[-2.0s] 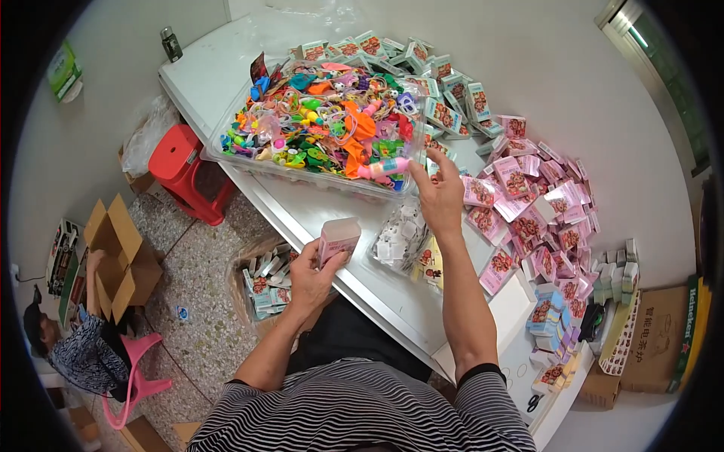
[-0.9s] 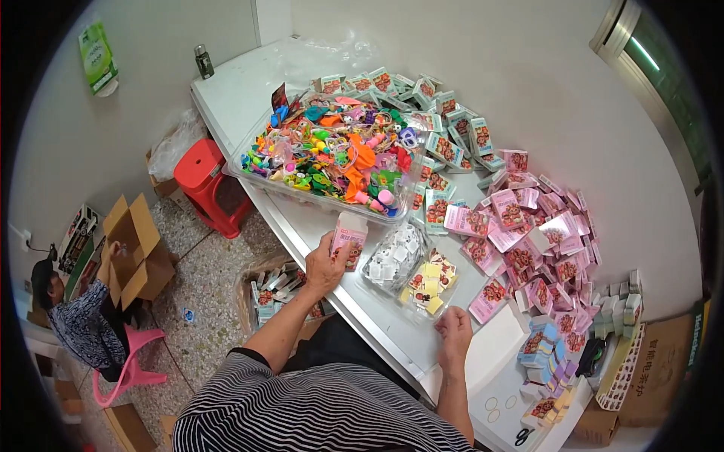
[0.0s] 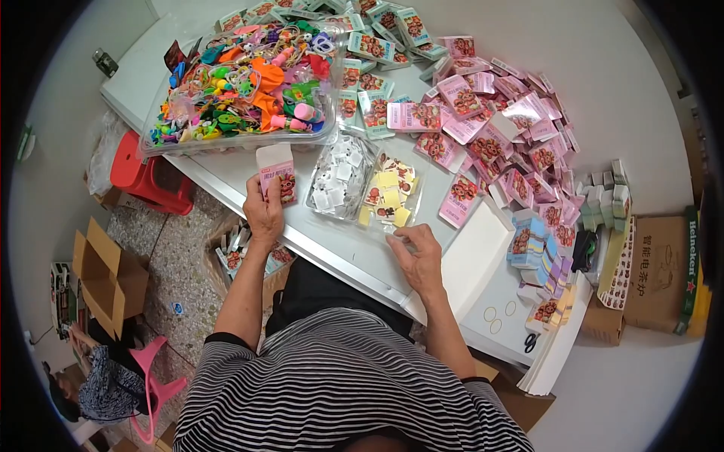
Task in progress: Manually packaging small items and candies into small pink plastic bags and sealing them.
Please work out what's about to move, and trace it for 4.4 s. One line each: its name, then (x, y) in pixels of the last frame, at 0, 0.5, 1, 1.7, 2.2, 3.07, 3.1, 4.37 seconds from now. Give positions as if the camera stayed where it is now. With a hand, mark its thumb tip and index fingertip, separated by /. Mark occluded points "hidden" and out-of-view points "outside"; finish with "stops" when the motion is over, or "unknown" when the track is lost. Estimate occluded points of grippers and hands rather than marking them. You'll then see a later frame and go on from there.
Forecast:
left hand: (273, 180)/(270, 176) (291, 186)/(276, 177) stops
right hand: (390, 241)/(397, 232) (394, 195)/(405, 175) (356, 173)/(356, 164) (419, 165)/(404, 162) (413, 170)/(400, 166) (412, 174)/(400, 171) (412, 174)/(400, 172) (393, 175)/(390, 188)

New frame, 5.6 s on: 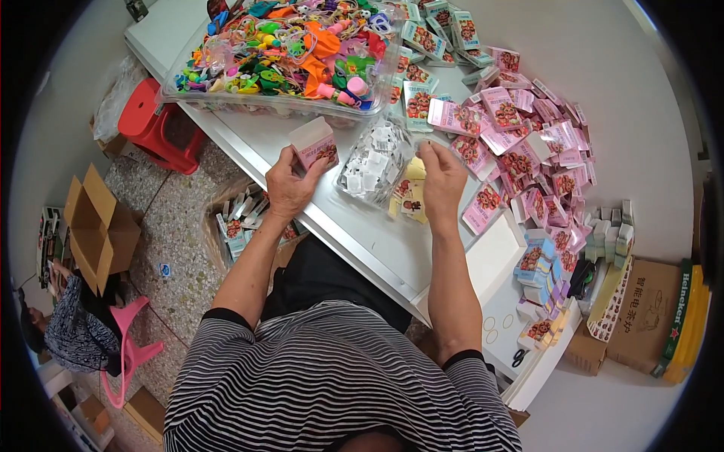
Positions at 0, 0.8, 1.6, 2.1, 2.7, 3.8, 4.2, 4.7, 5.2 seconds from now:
small white candy packet: (421, 141) (406, 157) (384, 186) hidden hidden hidden hidden hidden hidden
left hand: (324, 161)/(307, 149) (322, 164)/(307, 140) (379, 191)/(379, 193) (364, 186)/(362, 157) (361, 199)/(347, 176) (391, 216)/(376, 183) stops
right hand: (422, 147)/(419, 147) (428, 160)/(422, 156) (402, 184)/(398, 182) (386, 170)/(406, 129) (386, 153)/(395, 143) (417, 201)/(425, 176) (431, 187)/(435, 182) (447, 167)/(447, 176) (422, 200)/(428, 175)

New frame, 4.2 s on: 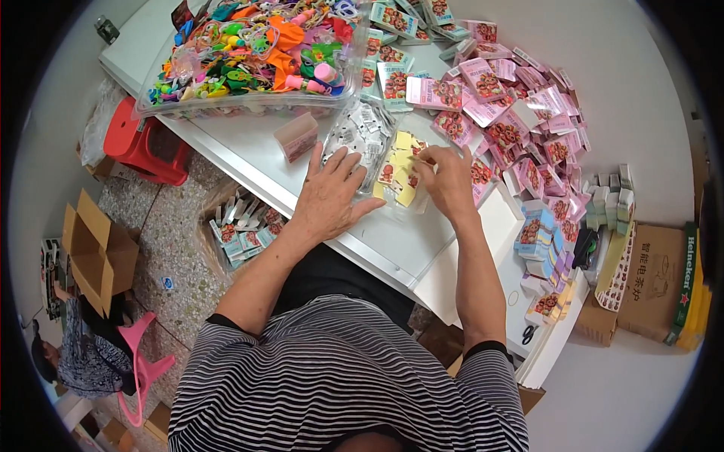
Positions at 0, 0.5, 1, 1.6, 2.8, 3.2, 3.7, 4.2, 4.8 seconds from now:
right hand: (417, 166)/(421, 162) (430, 144)/(432, 154) (409, 181)/(413, 155) (411, 169)/(419, 150) (409, 166)/(405, 134) (398, 188)/(399, 140) (403, 192)/(399, 164) (410, 161)/(411, 144) (407, 175)/(401, 150)

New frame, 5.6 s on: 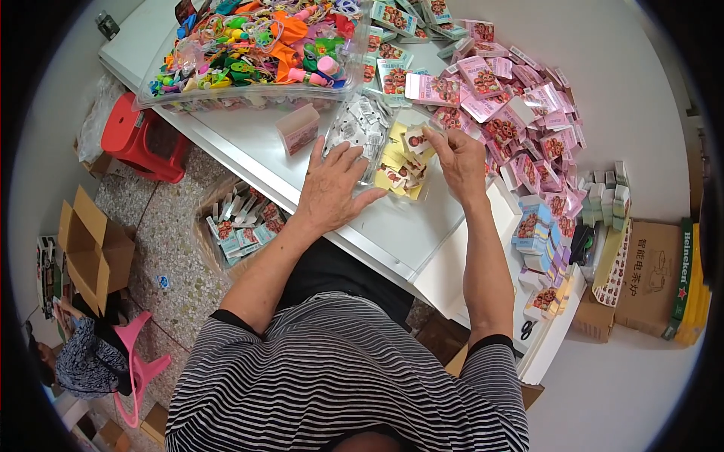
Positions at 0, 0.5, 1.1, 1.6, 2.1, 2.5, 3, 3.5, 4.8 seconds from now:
yellow-backed cartoon sticker: (416, 139) (418, 171) (414, 167) (429, 151) (435, 145) (436, 146) (437, 148) (430, 150) hidden
left hand: (381, 193)/(364, 162) (381, 193)/(364, 162) (379, 193)/(364, 162) (384, 181)/(375, 139) (398, 162)/(394, 160) (393, 146)/(390, 140) (405, 158)/(404, 133) (400, 165)/(397, 158) (421, 155)/(416, 138)
right hand: (426, 134)/(443, 153) (427, 130)/(436, 121) (419, 169)/(418, 165) (433, 152)/(426, 164) (437, 149)/(436, 148) (411, 178)/(402, 161) (428, 154)/(423, 151) (424, 173)/(430, 156) (442, 135)/(450, 125)

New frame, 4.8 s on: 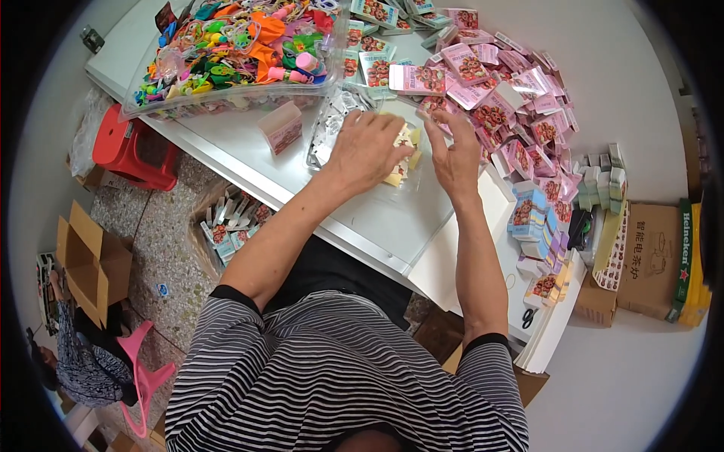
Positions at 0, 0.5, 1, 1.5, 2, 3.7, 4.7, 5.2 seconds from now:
left hand: (407, 146)/(400, 129) (363, 172)/(366, 160) (360, 173)/(363, 162) (360, 175)/(362, 163) (361, 175)/(363, 160) (346, 224)/(348, 218) (357, 212)/(355, 208) (358, 208)/(356, 204)
right hand: (427, 125)/(435, 114) (390, 178)/(376, 171) (380, 163)/(377, 160) (391, 159)/(387, 128) (414, 139)/(407, 133) (435, 197)/(449, 181) (447, 197)/(462, 178) (499, 256)/(495, 253)

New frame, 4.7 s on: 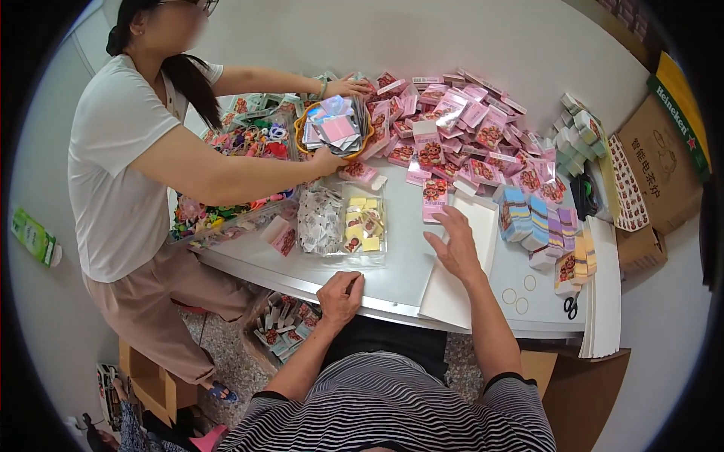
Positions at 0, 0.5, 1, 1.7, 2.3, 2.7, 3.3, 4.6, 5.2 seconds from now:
left hand: (360, 279)/(358, 276) (359, 275)/(357, 273) (321, 279)/(318, 275) (297, 280)/(287, 272) stops
right hand: (428, 238)/(434, 216) (509, 266)/(506, 265) (504, 266)/(501, 267) (505, 267)/(503, 268) (505, 263)/(512, 252) (398, 244)/(406, 205) (360, 260)/(360, 221) (313, 197)/(318, 158) (375, 208)/(378, 172)

